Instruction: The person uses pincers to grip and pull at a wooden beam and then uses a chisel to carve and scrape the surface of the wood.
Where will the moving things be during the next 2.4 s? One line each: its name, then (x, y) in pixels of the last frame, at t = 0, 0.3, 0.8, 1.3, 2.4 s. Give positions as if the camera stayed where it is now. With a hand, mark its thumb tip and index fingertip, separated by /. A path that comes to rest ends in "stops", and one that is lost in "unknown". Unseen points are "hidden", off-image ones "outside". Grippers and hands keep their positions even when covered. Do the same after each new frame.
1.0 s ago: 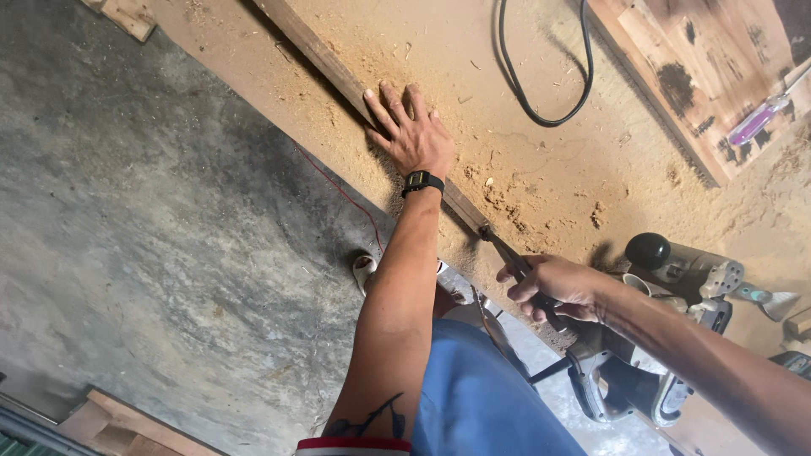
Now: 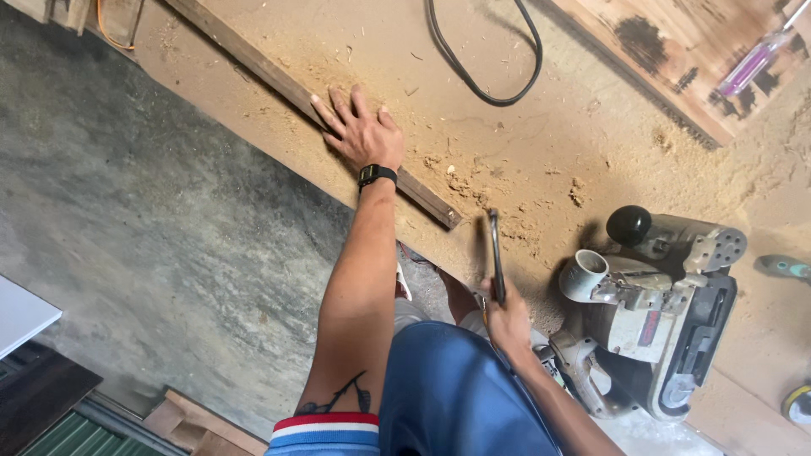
black metal pincers: (497, 260) (486, 253) (475, 272) (465, 254) (479, 277)
right hand: (489, 301)/(479, 285) (491, 302)/(491, 265) (494, 336)/(463, 294) (474, 295)/(462, 279) (499, 353)/(469, 297)

